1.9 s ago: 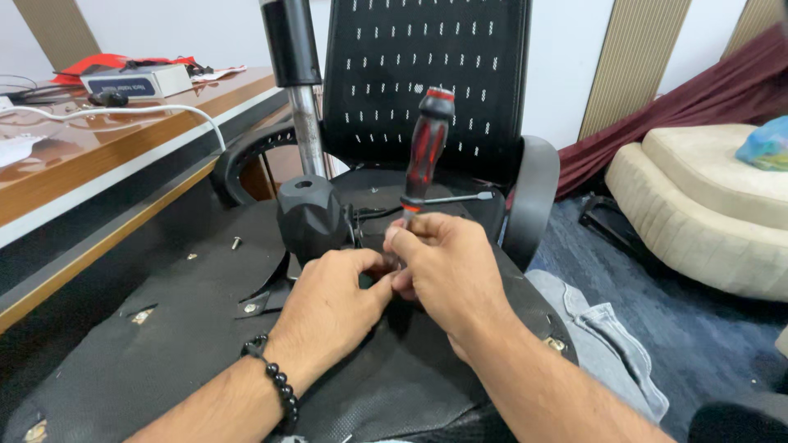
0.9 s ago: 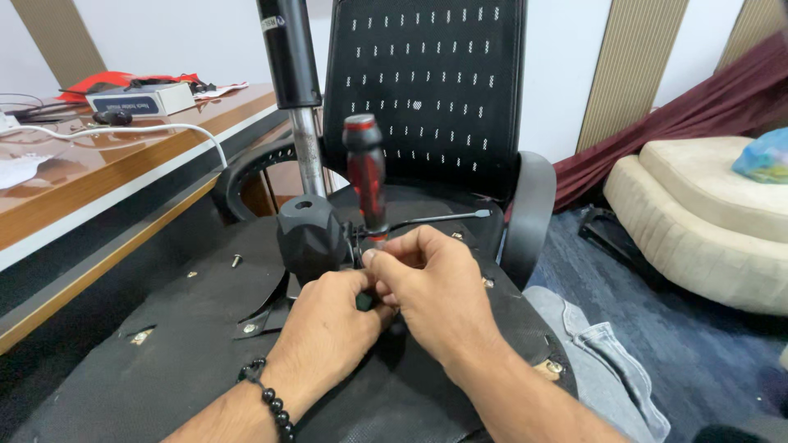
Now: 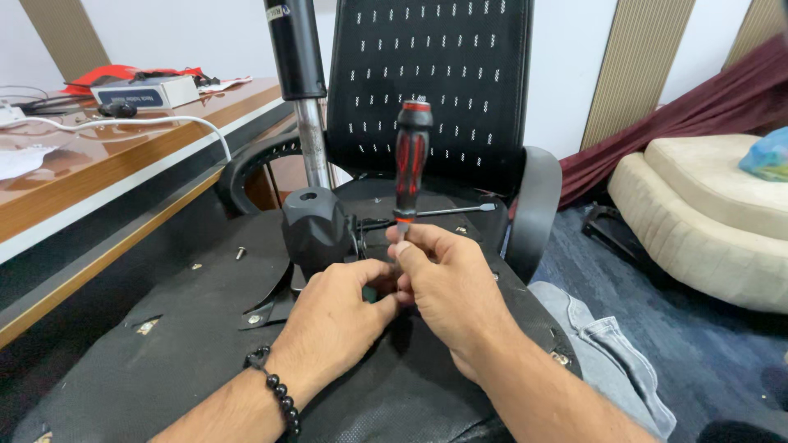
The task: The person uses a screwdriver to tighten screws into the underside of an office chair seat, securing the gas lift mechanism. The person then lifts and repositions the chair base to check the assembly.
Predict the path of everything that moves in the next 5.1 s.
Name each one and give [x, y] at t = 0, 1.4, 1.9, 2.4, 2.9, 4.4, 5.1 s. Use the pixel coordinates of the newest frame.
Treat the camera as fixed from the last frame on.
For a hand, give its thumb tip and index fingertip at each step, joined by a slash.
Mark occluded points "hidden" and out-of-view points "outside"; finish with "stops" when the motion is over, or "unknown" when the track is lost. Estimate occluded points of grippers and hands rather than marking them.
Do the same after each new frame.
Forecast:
red and black screwdriver: [408, 191] [445, 196] [422, 194] [414, 203] [393, 209] [406, 200] [390, 212]
left hand: [402, 299]/[403, 280] [403, 288]/[403, 280] [402, 279]/[406, 278] [397, 287]/[398, 293] [400, 284]/[396, 306] [404, 283]/[404, 281] [405, 293]/[389, 301]
right hand: [397, 251]/[384, 241] [400, 246]/[400, 244] [403, 246]/[395, 249] [385, 256]/[382, 250] [386, 261]/[386, 266] [393, 247]/[392, 250] [386, 251]/[401, 223]

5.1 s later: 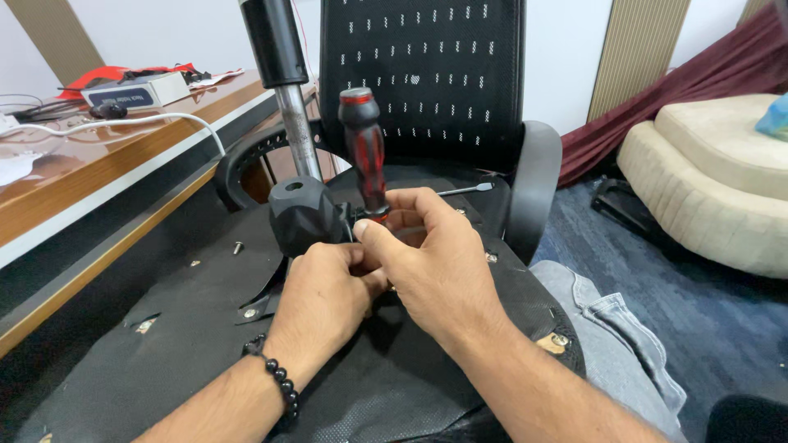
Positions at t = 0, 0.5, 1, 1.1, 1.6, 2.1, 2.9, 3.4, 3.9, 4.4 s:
red and black screwdriver: [373, 187] [412, 183] [398, 173] [383, 179] [371, 182] [398, 187] [412, 184] [448, 181] [438, 179] [440, 183]
left hand: [395, 271]/[380, 281] [400, 263]/[392, 259] [394, 263]/[381, 263] [396, 268]/[383, 261] [384, 268]/[380, 269] [395, 254]/[394, 247] [406, 285]/[401, 270] [427, 269]/[417, 262] [416, 270]/[406, 266] [417, 268]/[414, 261]
right hand: [370, 229]/[386, 199] [384, 228]/[399, 193] [378, 226]/[404, 187] [372, 231]/[397, 195] [393, 222]/[397, 189] [372, 208]/[381, 195] [385, 203]/[422, 215] [415, 198]/[421, 221] [400, 194]/[411, 228] [403, 198]/[412, 221]

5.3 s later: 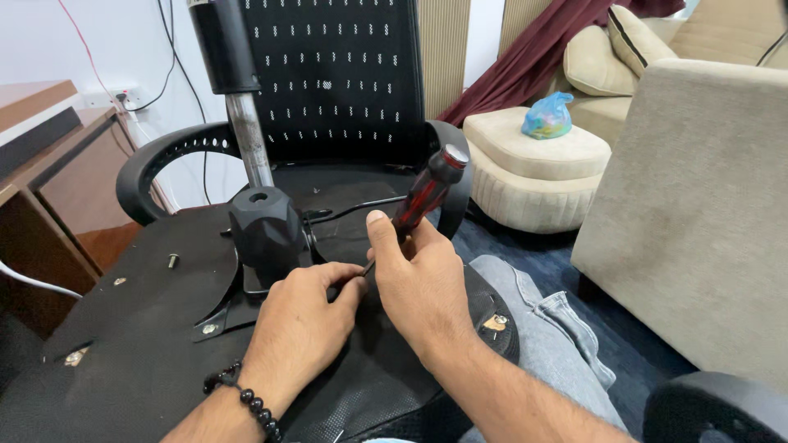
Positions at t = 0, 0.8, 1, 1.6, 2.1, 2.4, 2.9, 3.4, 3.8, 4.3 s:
red and black screwdriver: [416, 209] [405, 246] [403, 207] [377, 199] [378, 198] [372, 206] [383, 221] [396, 231] [392, 224] [390, 180]
left hand: [365, 282]/[359, 272] [364, 276]/[360, 269] [363, 277]/[355, 282] [358, 281]/[350, 273] [353, 287]/[347, 275] [348, 287]/[344, 278] [350, 292]/[349, 280] [354, 296]/[341, 289] [359, 301]/[339, 306] [346, 282]/[333, 284]
right hand: [378, 216]/[380, 243] [353, 245]/[364, 280] [345, 218]/[357, 255] [341, 211]/[341, 261] [342, 219]/[345, 259] [338, 221]/[340, 260] [339, 230]/[340, 265] [338, 234]/[339, 271] [337, 238]/[344, 276] [351, 170]/[358, 170]

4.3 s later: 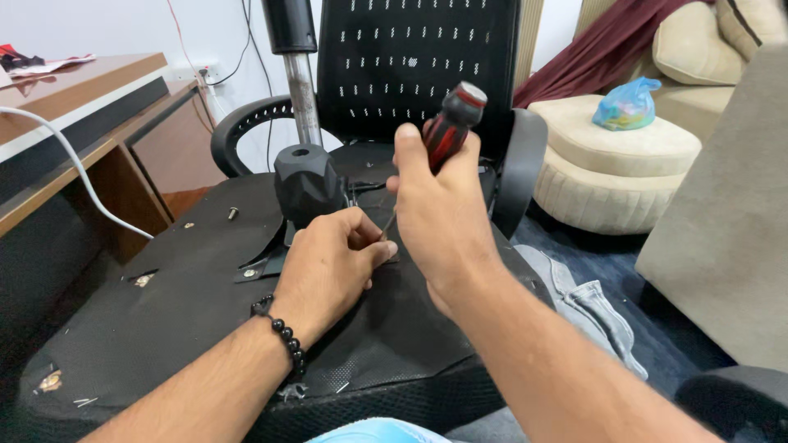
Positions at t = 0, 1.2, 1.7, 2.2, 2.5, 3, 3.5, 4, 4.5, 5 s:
red and black screwdriver: [440, 148] [401, 90] [395, 136] [416, 146] [403, 152] [353, 154] [407, 155] [395, 149] [389, 147] [394, 153]
left hand: [388, 251]/[376, 252] [393, 243]/[381, 242] [392, 241]/[384, 247] [379, 235]/[382, 239] [381, 244]/[376, 239] [372, 239]/[369, 244] [382, 238]/[383, 229] [382, 240]/[377, 238] stops
right hand: [400, 133]/[408, 137] [389, 82]/[374, 120] [379, 125]/[368, 171] [395, 158]/[388, 175] [373, 173]/[387, 179] [364, 205]/[362, 207] [376, 205]/[386, 219] [385, 205]/[378, 208] stops

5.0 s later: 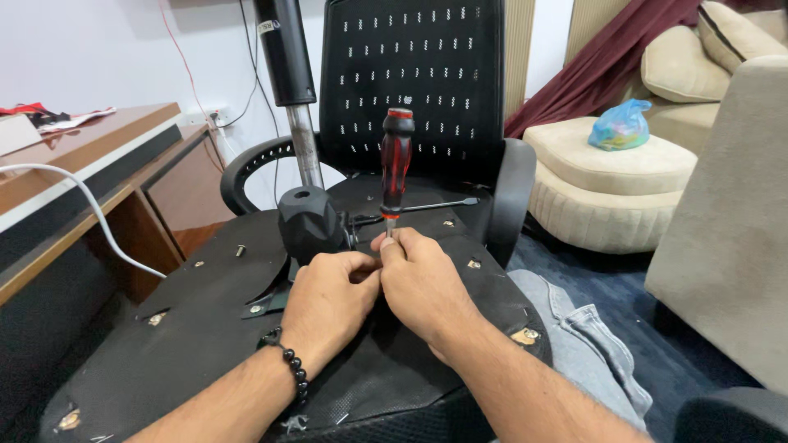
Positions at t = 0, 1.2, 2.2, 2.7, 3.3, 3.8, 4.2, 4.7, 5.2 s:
red and black screwdriver: [393, 188] [385, 188] [411, 187] [411, 189] [365, 192] [379, 185] [407, 187] [372, 188] [394, 200]
right hand: [390, 237]/[377, 245] [378, 238]/[375, 248] [392, 205]/[410, 206] [397, 206]/[419, 199] [358, 214]/[379, 211] [372, 204]/[389, 206] [371, 199]/[392, 219] [365, 219]/[379, 212] [363, 217]/[375, 213]

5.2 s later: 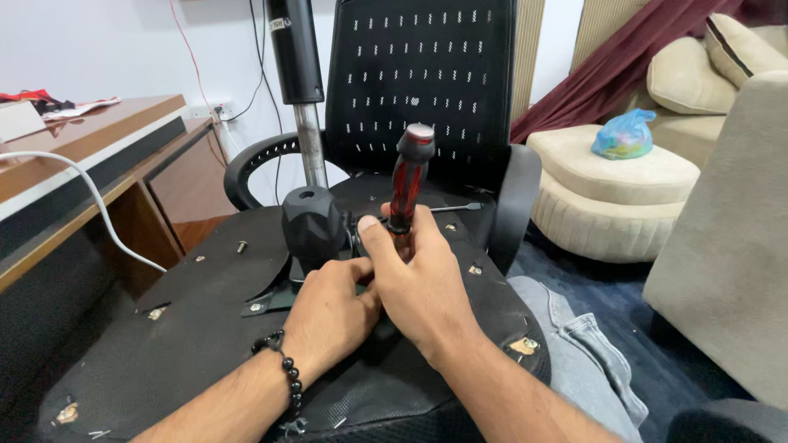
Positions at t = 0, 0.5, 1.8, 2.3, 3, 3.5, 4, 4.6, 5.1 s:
red and black screwdriver: [403, 204] [379, 207] [393, 202] [384, 195] [385, 207] [365, 192] [392, 188] [415, 192] [408, 197]
right hand: [371, 220]/[382, 216] [357, 228]/[363, 235] [375, 219]/[392, 220] [380, 218]/[390, 207] [404, 220]/[392, 215] [380, 216]/[376, 197] [371, 207]/[405, 208] [403, 212]/[391, 221] [386, 217]/[399, 222]

